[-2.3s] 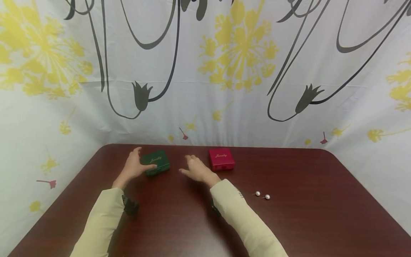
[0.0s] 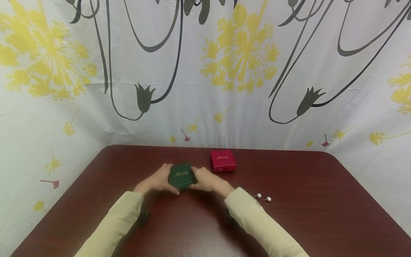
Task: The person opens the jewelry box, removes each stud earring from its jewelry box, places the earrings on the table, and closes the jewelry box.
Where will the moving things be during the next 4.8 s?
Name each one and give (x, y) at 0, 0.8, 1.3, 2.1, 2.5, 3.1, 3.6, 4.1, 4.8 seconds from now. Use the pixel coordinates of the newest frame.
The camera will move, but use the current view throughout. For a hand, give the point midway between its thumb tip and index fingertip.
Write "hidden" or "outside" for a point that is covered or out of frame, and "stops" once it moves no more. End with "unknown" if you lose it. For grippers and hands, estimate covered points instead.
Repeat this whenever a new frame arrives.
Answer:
green jewelry box lid: (182, 175) (199, 185) (208, 192) (219, 204) (222, 206) (223, 205) (222, 205) stops
green jewelry box base: (183, 182) (199, 193) (209, 199) (219, 212) (222, 213) (222, 213) (222, 212) (220, 213) (217, 215)
left hand: (180, 178) (196, 188) (205, 194) (218, 206) stops
right hand: (193, 177) (210, 189) (218, 196) (225, 207) (228, 209) (227, 209) (225, 209) (220, 207) (219, 207)

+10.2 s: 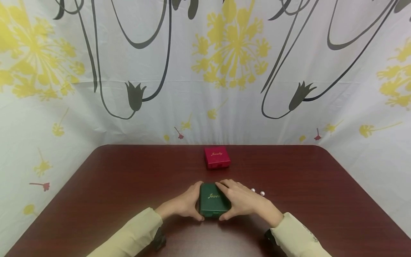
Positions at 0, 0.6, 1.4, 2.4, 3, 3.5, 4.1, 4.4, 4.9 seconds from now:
green jewelry box lid: (215, 198) (215, 198) (215, 197) (216, 197) (221, 186) (233, 172) (244, 169) stops
green jewelry box base: (214, 214) (214, 215) (214, 215) (214, 215) (215, 205) stops
right hand: (221, 201) (226, 199) (226, 197) (226, 197) (232, 186) (243, 173) (255, 170) stops

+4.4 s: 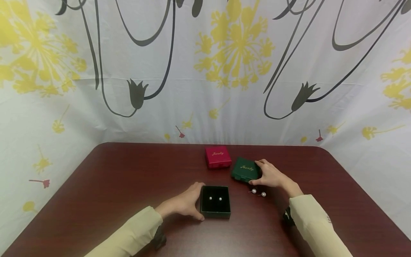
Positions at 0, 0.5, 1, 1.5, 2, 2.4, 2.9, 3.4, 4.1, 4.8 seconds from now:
right hand: (256, 171) (256, 173) (255, 173) (255, 172) (246, 172) (235, 181) (226, 194) (225, 200) stops

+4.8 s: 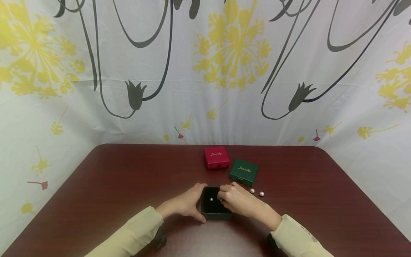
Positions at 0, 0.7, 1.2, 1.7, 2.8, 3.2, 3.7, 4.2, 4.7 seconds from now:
small pearl stud earring: (222, 201) (222, 199) (225, 196) (235, 190) (245, 201) (245, 201) (248, 202) (248, 202) hidden
right hand: (224, 203) (225, 201) (228, 197) (238, 192) (254, 202) (254, 203) (252, 203) (246, 194) (233, 193)

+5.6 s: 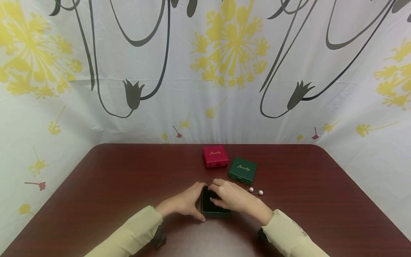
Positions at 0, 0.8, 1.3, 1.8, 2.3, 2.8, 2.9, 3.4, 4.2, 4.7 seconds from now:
small pearl stud earring: (211, 198) (211, 199) hidden hidden hidden (214, 198) (214, 198) (221, 194) (239, 190) (248, 198)
right hand: (214, 196) (212, 200) (213, 200) (214, 200) (215, 200) (218, 200) (219, 201) (225, 196) (244, 193) (254, 199)

